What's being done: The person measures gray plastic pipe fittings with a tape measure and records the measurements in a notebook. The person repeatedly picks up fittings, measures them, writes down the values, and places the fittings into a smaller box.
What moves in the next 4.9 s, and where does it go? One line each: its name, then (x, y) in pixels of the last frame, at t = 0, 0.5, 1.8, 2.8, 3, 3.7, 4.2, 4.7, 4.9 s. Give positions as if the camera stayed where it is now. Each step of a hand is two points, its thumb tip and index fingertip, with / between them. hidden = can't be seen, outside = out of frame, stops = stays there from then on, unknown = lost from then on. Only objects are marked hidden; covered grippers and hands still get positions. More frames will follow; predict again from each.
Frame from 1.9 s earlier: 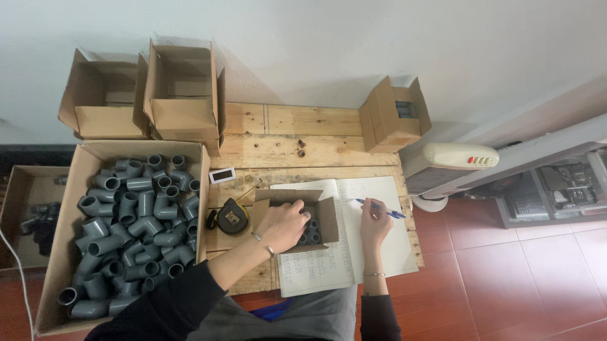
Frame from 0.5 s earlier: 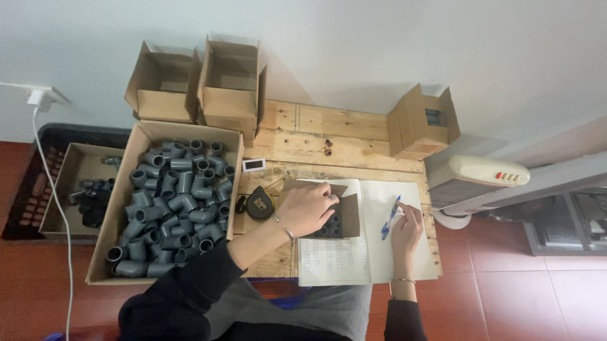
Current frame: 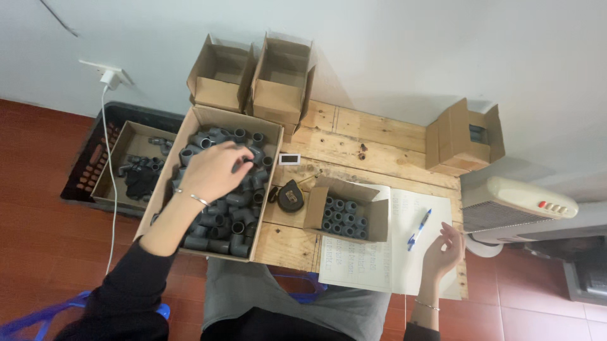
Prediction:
black and yellow tape measure: (290, 197) (290, 197) (290, 197) (290, 197) (297, 198) (336, 205) (330, 206) stops
gray plastic pipe fitting: hidden hidden (230, 173) (366, 186) stops
left hand: (250, 166)/(252, 164) (210, 191)/(215, 194) (218, 188)/(227, 189) (300, 197)/(302, 191) (300, 194)/(304, 189) (335, 227)/(351, 188) (327, 226)/(345, 192) stops
right hand: (444, 240)/(442, 225) (416, 220)/(409, 213) (408, 223)/(399, 216) (357, 192)/(366, 174) (360, 192)/(373, 177) stops

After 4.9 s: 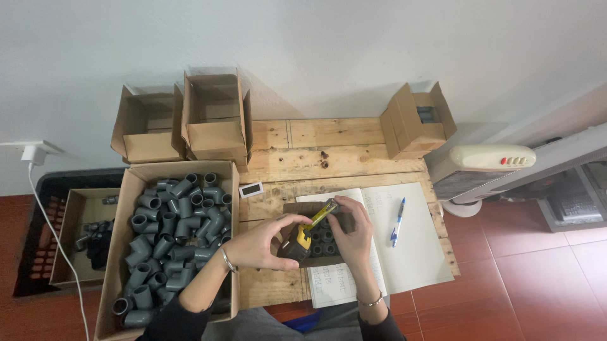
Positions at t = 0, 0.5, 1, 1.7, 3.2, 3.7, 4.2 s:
right hand: (327, 214)/(336, 200) (327, 214)/(335, 200) (326, 215)/(335, 197) (329, 213)/(334, 196) (348, 206)/(339, 195) stops

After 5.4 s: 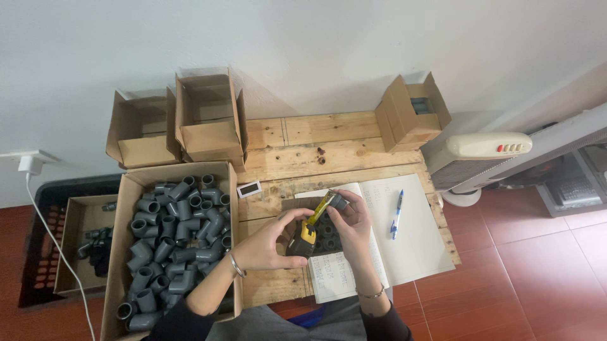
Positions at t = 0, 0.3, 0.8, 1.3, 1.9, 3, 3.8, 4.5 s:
black and yellow tape measure: (303, 241) (304, 241) (303, 241) (302, 240) (300, 241) (298, 240) (273, 224) (271, 239)
left hand: (308, 265)/(311, 212) (308, 266)/(311, 213) (308, 263)/(312, 210) (307, 265)/(311, 212) (305, 266)/(310, 213) (302, 262)/(309, 215) (289, 238)/(270, 206) (272, 253)/(267, 228)
right hand: (326, 208)/(340, 191) (325, 208)/(338, 190) (326, 209)/(339, 192) (327, 209)/(338, 192) (326, 210)/(338, 192) (327, 209)/(340, 194) (350, 203)/(355, 188) (352, 211)/(349, 201)

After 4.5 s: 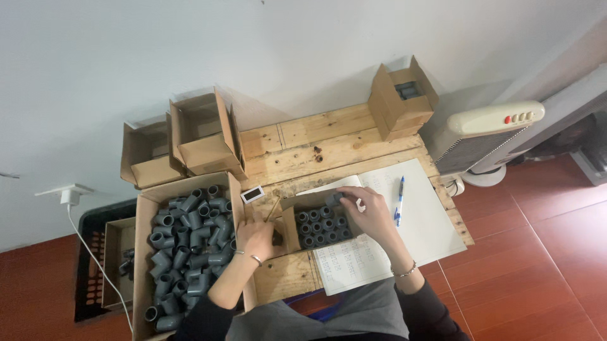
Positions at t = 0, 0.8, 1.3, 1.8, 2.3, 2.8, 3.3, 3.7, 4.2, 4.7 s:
blue and white pen: (398, 201) (398, 201) (398, 201) (398, 201) (411, 192) (425, 182) (413, 187) (411, 187) (423, 188) (406, 196)
left hand: (277, 250)/(271, 227) (328, 218)/(324, 214) (324, 216)/(323, 219) (325, 217)/(322, 219) (305, 205)/(305, 207) (305, 213)/(306, 214) (308, 215)/(308, 216) stops
right hand: (341, 200)/(337, 191) (339, 211)/(340, 206) (339, 213)/(342, 208) (339, 212)/(342, 207) (400, 197)/(402, 179) (419, 176)/(423, 169) (401, 183)/(401, 186) (400, 182)/(399, 187) (409, 182)/(409, 178) (418, 190)/(407, 184)

